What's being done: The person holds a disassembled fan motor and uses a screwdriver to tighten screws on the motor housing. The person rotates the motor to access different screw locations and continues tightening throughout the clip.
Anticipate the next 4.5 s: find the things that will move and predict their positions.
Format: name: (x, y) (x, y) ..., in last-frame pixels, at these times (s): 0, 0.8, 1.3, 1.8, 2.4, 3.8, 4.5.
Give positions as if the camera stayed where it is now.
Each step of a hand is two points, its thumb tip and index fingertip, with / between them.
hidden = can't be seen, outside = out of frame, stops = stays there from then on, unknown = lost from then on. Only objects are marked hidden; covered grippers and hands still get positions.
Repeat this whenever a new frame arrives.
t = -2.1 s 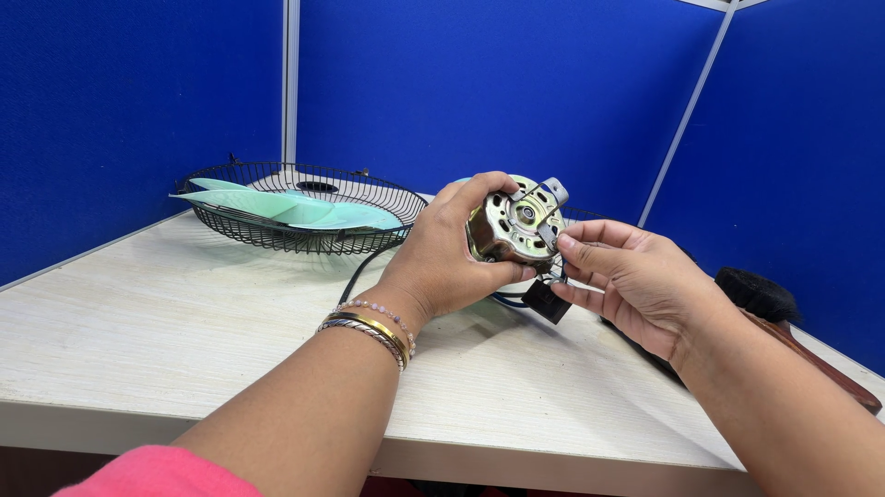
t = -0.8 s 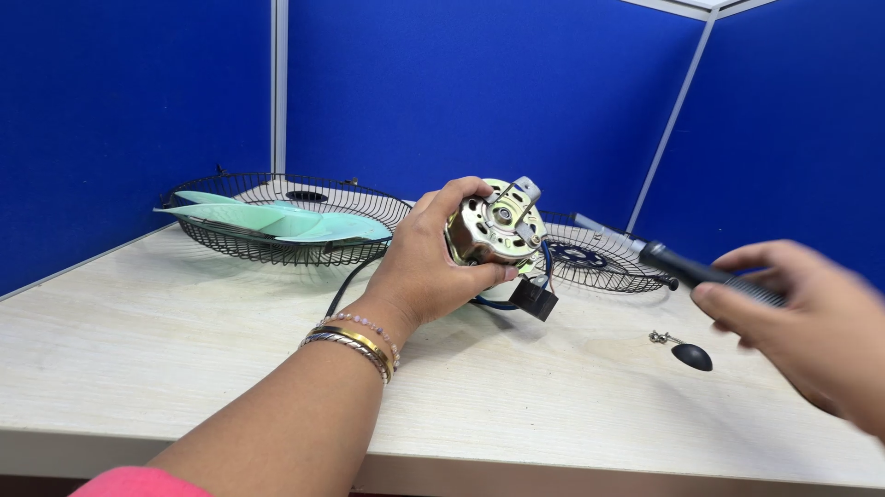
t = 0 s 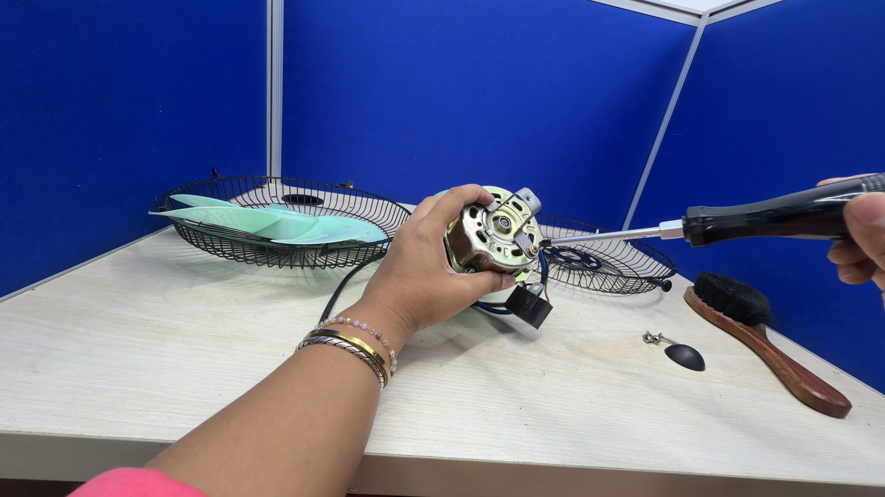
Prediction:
metal fan motor: (495, 232) (496, 232) (500, 237) (503, 243) (508, 252) stops
black-handled screwdriver: (726, 224) (720, 219) (719, 212) (723, 219) (726, 239) (729, 289) (719, 299)
small metal screw: (542, 244) (539, 248) (538, 258) (541, 266) (541, 276) (542, 289) (537, 287)
left hand: (515, 284)/(494, 203) (515, 284)/(495, 203) (515, 291)/(499, 206) (517, 298)/(505, 214) (515, 307)/(513, 222) (516, 319)/(520, 232) (508, 313)/(515, 230)
right hand: (832, 212)/(815, 231) (831, 207)/(822, 221) (828, 179)/(819, 176) (862, 157)/(828, 151) (860, 198)/(860, 149) (866, 275)/(835, 263) (844, 281)/(825, 280)

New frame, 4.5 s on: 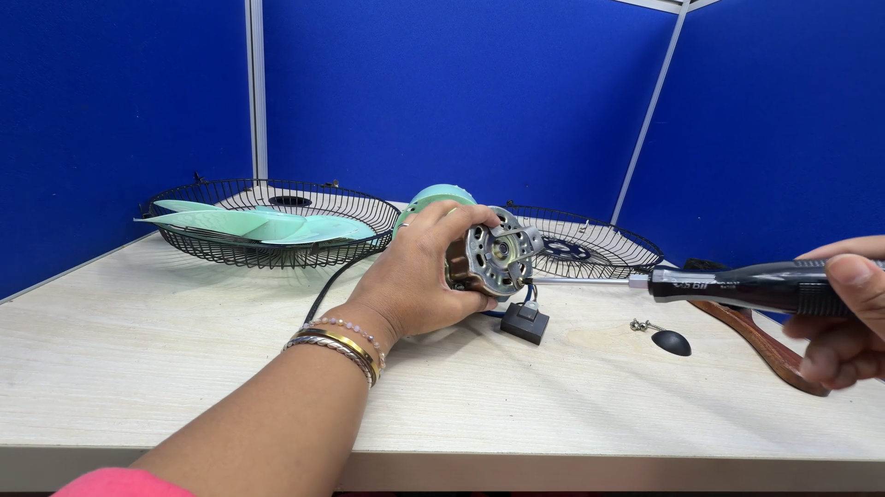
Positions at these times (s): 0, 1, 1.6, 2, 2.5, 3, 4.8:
black-handled screwdriver: (705, 286) (683, 303) (684, 312) (680, 310) (683, 318) (677, 320) hidden
right hand: (826, 264)/(809, 263) (806, 322)/(790, 284) (799, 312)/(771, 297) (808, 323)/(796, 294) (813, 316)/(775, 312) (805, 336)/(774, 297) unknown

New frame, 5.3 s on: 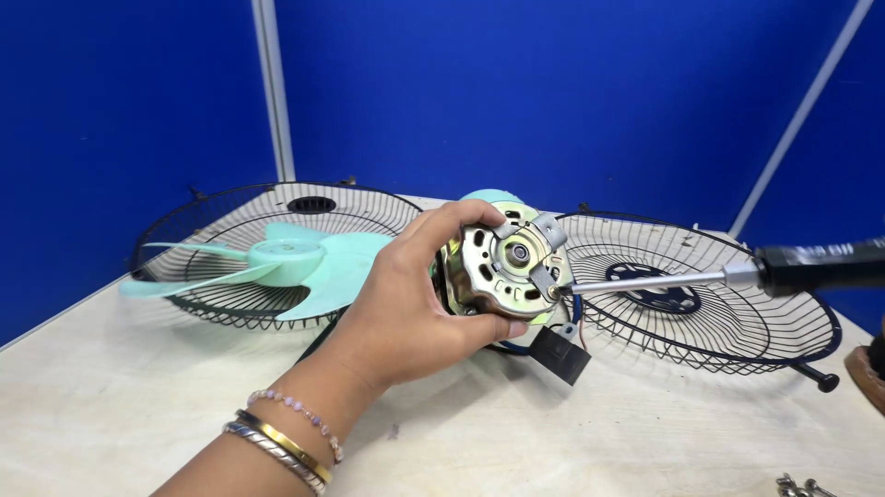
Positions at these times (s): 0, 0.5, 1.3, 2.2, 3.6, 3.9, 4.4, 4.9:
metal fan motor: (507, 265) (499, 250) (508, 255) (498, 251) (503, 288) (501, 291) stops
black-handled screwdriver: hidden (772, 242) (771, 259) hidden (755, 380) (749, 377) (736, 379) (732, 396)
small metal screw: (560, 291) (547, 269) (556, 278) (546, 272) (540, 324) (537, 327) stops
left hand: (516, 333)/(503, 233) (518, 306)/(489, 216) (525, 314)/(499, 223) (519, 305)/(495, 216) (505, 350)/(502, 258) (498, 352)/(502, 261) stops

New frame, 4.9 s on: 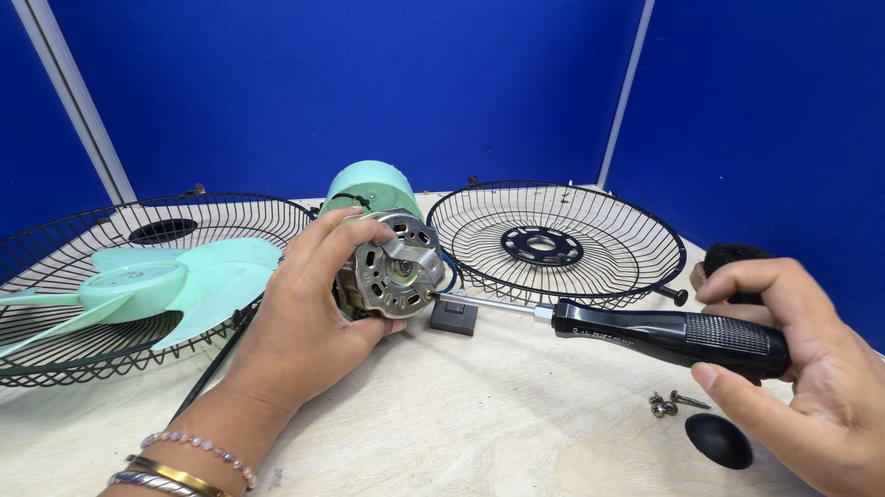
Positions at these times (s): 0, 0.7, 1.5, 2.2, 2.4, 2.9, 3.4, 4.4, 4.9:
metal fan motor: (393, 266) (396, 263) (408, 273) (409, 264) (408, 266) (412, 267) (412, 262) (420, 263) (419, 266)
black-handled screwdriver: (615, 327) (619, 331) (614, 339) (623, 324) (621, 320) (620, 311) (685, 294) (478, 215) (477, 214)
left hand: (405, 329)/(394, 231) (410, 326)/(399, 235) (406, 335)/(413, 249) (407, 321)/(402, 235) (409, 322)/(406, 231) (409, 321)/(410, 231) (414, 317)/(412, 223) (427, 319)/(397, 215) (432, 319)/(397, 221)
right hand: (714, 362)/(720, 307) (724, 343)/(696, 318) (657, 370)/(656, 324) (647, 354)/(643, 301) (642, 347)/(645, 307) (652, 319)/(657, 296) (735, 298)/(728, 274) (450, 268)/(458, 260) (452, 273)/(456, 257)

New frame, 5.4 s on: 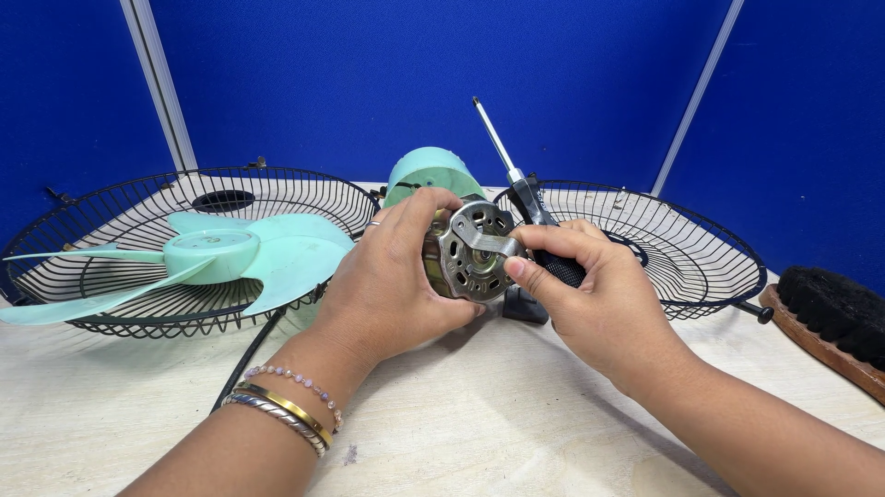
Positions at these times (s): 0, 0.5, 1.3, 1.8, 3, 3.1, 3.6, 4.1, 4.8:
black-handled screwdriver: (530, 202) (528, 204) (553, 217) (593, 194) (545, 277) (544, 273) (631, 255) (649, 382) (633, 404)
right hand: (508, 268)/(501, 251) (499, 266)/(504, 259) (534, 290)/(534, 277) (592, 266)/(584, 245) (546, 311)/(535, 261) (545, 307)/(533, 258) (656, 287)/(632, 255) (697, 450)/(656, 414) (801, 458)/(777, 395)

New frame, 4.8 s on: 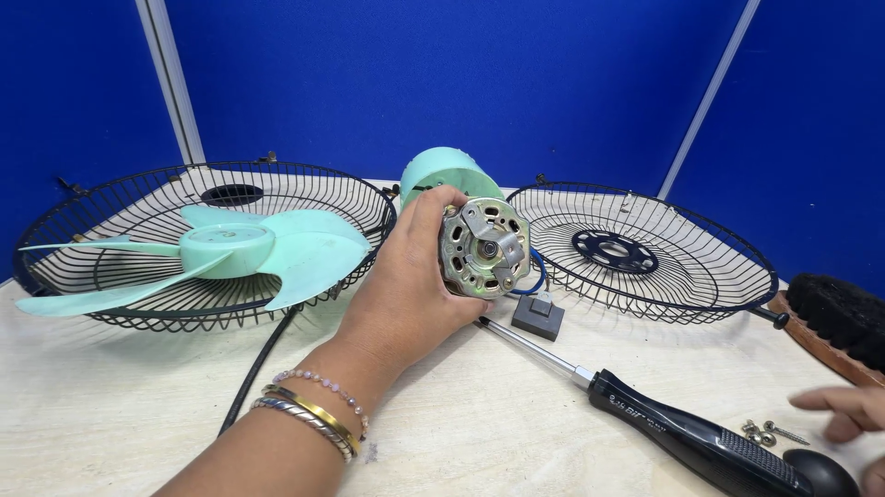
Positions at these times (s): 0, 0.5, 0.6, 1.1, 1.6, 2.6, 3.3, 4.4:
metal fan motor: (485, 248) (485, 249) (484, 248) (493, 252) (497, 257) stops
black dome cap: (824, 474) (722, 385) (719, 384) (725, 402) stops
left hand: (496, 312)/(472, 203) (495, 309)/(470, 201) (496, 309)/(471, 200) (502, 314)/(475, 207) (503, 313)/(475, 208) (505, 315)/(474, 210) (501, 315)/(481, 209) (505, 308)/(501, 225)
right hand: (804, 470)/(782, 406) (733, 391)/(716, 351) (729, 395)/(711, 365) (679, 362)/(676, 357) (515, 224)/(506, 211) (498, 225)/(506, 223) (495, 224)/(503, 220) (507, 209)/(505, 211)

